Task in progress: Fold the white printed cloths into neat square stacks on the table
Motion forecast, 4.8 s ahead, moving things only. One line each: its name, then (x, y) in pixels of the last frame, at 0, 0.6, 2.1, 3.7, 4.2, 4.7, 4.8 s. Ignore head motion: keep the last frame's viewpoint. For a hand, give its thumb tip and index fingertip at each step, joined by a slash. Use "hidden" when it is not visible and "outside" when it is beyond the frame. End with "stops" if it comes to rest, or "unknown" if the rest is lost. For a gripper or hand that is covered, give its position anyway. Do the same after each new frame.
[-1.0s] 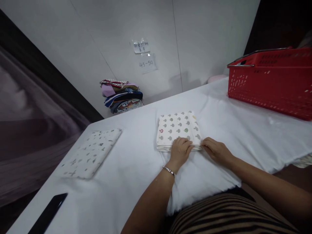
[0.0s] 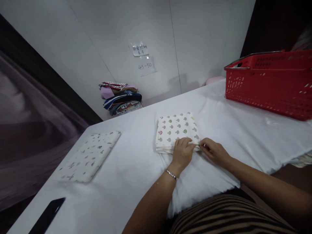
left hand: (193, 147)/(195, 147) (197, 147)/(197, 148) (196, 148)/(196, 144) (157, 151)/(157, 145) (154, 150)/(159, 146) (159, 156)/(160, 148) (159, 155)/(160, 148)
right hand: (203, 147)/(202, 147) (203, 146)/(202, 147) (202, 149)/(202, 149) (202, 152)/(197, 146) stops

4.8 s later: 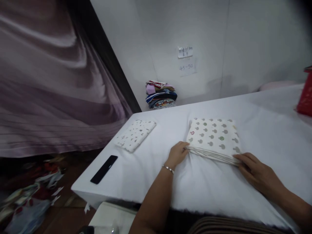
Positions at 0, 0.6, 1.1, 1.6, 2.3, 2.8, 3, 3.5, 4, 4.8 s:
folded white cloth with tree print: (214, 138) (215, 140) (222, 140) (219, 139) (220, 141) (220, 141) (220, 141) (220, 140) (234, 141) (238, 138)
left hand: (188, 151)/(190, 145) (191, 148)/(192, 147) (200, 153)/(201, 157) (212, 146)/(207, 137) (210, 133)/(200, 127) (210, 134)/(201, 127) (209, 133)/(201, 126) (200, 133)/(193, 128) (213, 145)/(205, 137) (198, 133)/(202, 129)

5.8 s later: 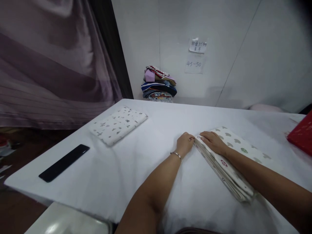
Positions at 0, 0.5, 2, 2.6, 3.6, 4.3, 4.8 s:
right hand: (202, 138)/(199, 137) (201, 138)/(198, 136) (200, 138)/(197, 134) (203, 138)/(200, 132) (203, 155)/(198, 142) (217, 182)/(218, 162) (226, 192)/(225, 171)

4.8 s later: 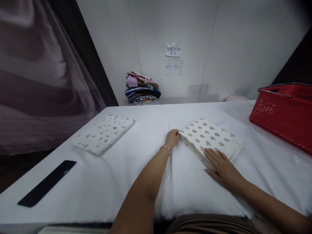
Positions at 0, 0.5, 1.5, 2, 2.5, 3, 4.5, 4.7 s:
folded white cloth with tree print: (210, 140) (207, 142) (203, 137) (202, 140) stops
left hand: (178, 136)/(181, 133) (185, 134)/(181, 134) (232, 153)/(225, 144) (231, 156)/(229, 149) (233, 163)/(231, 151) (204, 149)/(198, 141) (185, 134)/(177, 129) (185, 135)/(175, 132)
right hand: (207, 171)/(204, 153) (221, 133)/(222, 131) (230, 146)/(225, 146) (235, 155)/(227, 144) (233, 151)/(226, 143) (225, 140)/(221, 132) (214, 136)/(218, 131) (215, 135)/(217, 132)

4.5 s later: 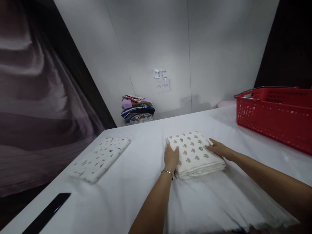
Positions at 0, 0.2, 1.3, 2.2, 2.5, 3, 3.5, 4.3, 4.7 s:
folded white cloth with tree print: (195, 153) (195, 153) (190, 157) (190, 157) (188, 154) stops
left hand: (177, 148)/(170, 144) (177, 148)/(169, 147) (172, 148)/(166, 147) (172, 154)/(164, 150) (173, 154)/(165, 150) (175, 167)/(173, 162) (173, 171)/(174, 171) (175, 171)/(176, 171) (173, 167)/(173, 171)
right hand: (205, 145)/(210, 139) (205, 144)/(208, 140) (192, 151)/(191, 142) (171, 151)/(170, 145) (183, 177)/(177, 165) (193, 177)/(189, 173) (192, 175)/(190, 174) (192, 173)/(192, 177) (191, 175)/(191, 177)

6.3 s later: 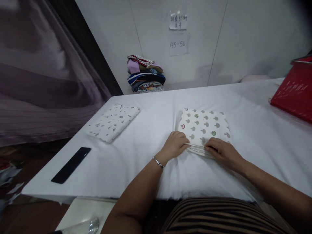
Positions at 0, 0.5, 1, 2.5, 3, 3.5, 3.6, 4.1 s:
left hand: (190, 146)/(189, 145) (189, 143)/(188, 145) (189, 142)/(188, 144) (189, 145)/(188, 145) (187, 143)/(186, 147) (185, 146)/(185, 147) (187, 147)/(186, 147) (197, 149)/(198, 151)
right hand: (207, 147)/(206, 150) (205, 148)/(205, 150) (204, 147)/(205, 149) (203, 148)/(204, 149) (205, 149)/(206, 153) (205, 151)/(203, 152) (205, 151)/(203, 153) (207, 142)/(201, 144)

